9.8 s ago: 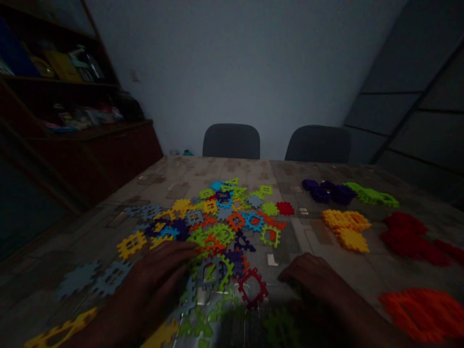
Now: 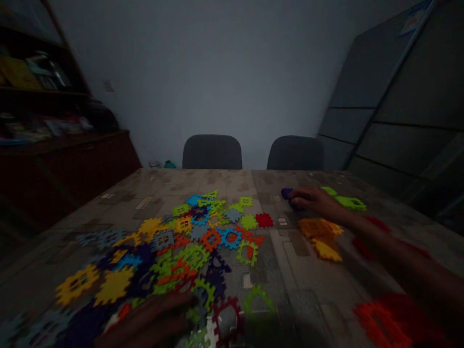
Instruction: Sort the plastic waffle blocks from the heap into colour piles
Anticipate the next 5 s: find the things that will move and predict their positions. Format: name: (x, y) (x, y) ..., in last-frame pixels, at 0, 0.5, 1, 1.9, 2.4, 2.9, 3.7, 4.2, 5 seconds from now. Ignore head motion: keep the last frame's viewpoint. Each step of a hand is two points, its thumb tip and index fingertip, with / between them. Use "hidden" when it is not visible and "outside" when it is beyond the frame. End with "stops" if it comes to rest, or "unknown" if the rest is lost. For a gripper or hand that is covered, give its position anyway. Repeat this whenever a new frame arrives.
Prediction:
lime green round ring block: (200, 296) (200, 296) (200, 296) (256, 341) outside outside outside outside hidden
lime green round ring block: (260, 305) (260, 305) (260, 305) (260, 305) (260, 305) (255, 309) (273, 304) (278, 324) outside
right hand: (297, 201)/(290, 201) (242, 283)/(225, 281) (224, 297)/(208, 283) outside/(242, 319) outside/(254, 337) (266, 331)/(251, 296) (299, 328)/(264, 283) (299, 346)/(276, 314) outside

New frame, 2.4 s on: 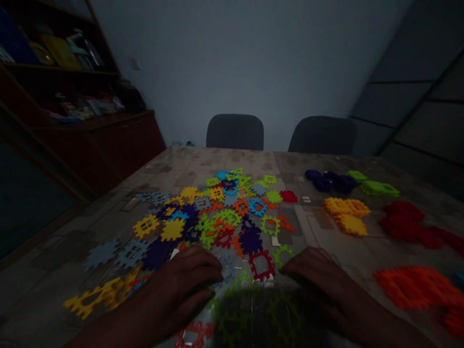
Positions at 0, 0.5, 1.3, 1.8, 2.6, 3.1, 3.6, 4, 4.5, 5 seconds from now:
lime green round ring block: (283, 255) (281, 261) (298, 258) (302, 271) (286, 314) stops
lime green square frame block: (270, 225) (270, 225) (270, 225) (270, 225) (270, 225) (270, 225) (270, 225) (271, 233) (281, 276) (281, 277)
orange triangle block: (284, 223) (284, 223) (284, 223) (284, 223) (284, 223) (284, 224) (280, 231) (285, 234) stops
right hand: (306, 287)/(284, 275) (290, 276)/(277, 251) (320, 277)/(290, 242) (319, 289)/(299, 266) (316, 330)/(287, 300) (290, 245)/(277, 222) (287, 233)/(279, 230) (298, 228)/(289, 226) (296, 233)/(286, 233) (304, 272)/(285, 262)

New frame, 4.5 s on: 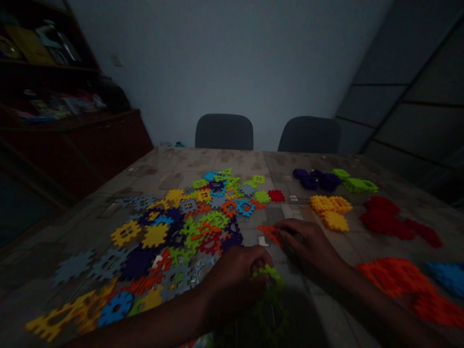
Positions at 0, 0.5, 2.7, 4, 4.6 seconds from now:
lime green square window block: hidden hidden (217, 220) (247, 253) hidden
left hand: (261, 275)/(270, 267) (241, 265)/(254, 265) (211, 224)/(210, 216) (241, 266)/(253, 230) (244, 276)/(256, 265)
right hand: (282, 233)/(272, 234) (289, 272)/(271, 263) (269, 295)/(265, 303) (295, 302)/(275, 246) (278, 300)/(261, 261)

